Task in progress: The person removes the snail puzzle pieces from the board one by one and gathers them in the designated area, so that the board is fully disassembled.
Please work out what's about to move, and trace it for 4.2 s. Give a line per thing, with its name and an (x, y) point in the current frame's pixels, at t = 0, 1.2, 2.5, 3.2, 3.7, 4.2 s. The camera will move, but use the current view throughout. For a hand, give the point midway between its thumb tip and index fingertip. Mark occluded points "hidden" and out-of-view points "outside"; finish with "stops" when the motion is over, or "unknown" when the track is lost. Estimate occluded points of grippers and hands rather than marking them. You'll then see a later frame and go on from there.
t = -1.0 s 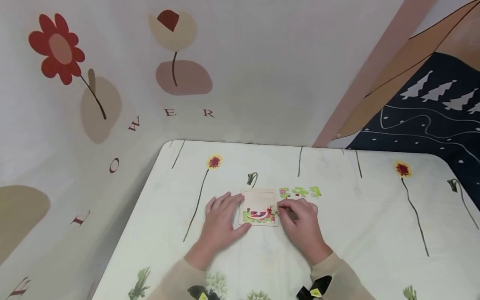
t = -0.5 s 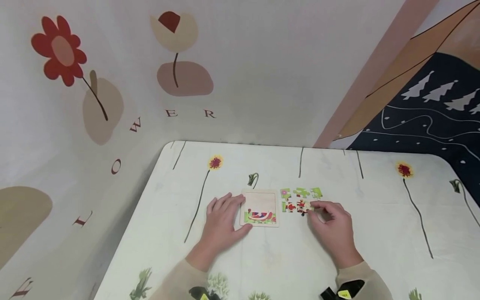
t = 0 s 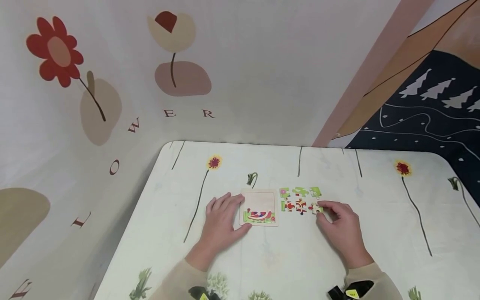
right hand: (313, 210) (286, 210) (241, 218) stops

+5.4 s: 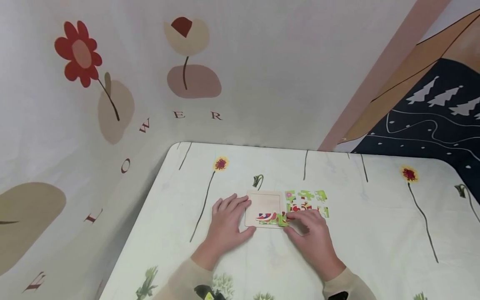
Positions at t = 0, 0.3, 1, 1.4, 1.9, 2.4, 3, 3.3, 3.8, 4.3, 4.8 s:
green puzzle corner piece: (282, 219) (293, 223) stops
red and white striped puzzle piece: (265, 218) (265, 218) (265, 218) (265, 218) (264, 218) (265, 218) (265, 219) (265, 220) (265, 221) (265, 222) (279, 218)
right hand: (280, 224) (288, 226) (288, 227) (279, 224) (259, 219) (259, 220) (260, 220) (259, 222) (259, 223) (260, 224) (275, 221)

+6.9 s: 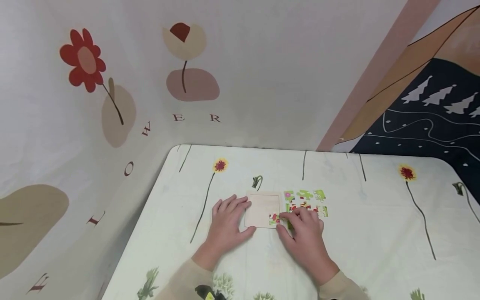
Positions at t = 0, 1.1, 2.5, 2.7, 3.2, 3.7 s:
red and green puzzle corner piece: (275, 220) (276, 218) (289, 218) (302, 217) (321, 221) (323, 225)
right hand: (273, 221) (266, 219) (278, 217) (287, 216) (313, 223) (314, 228)

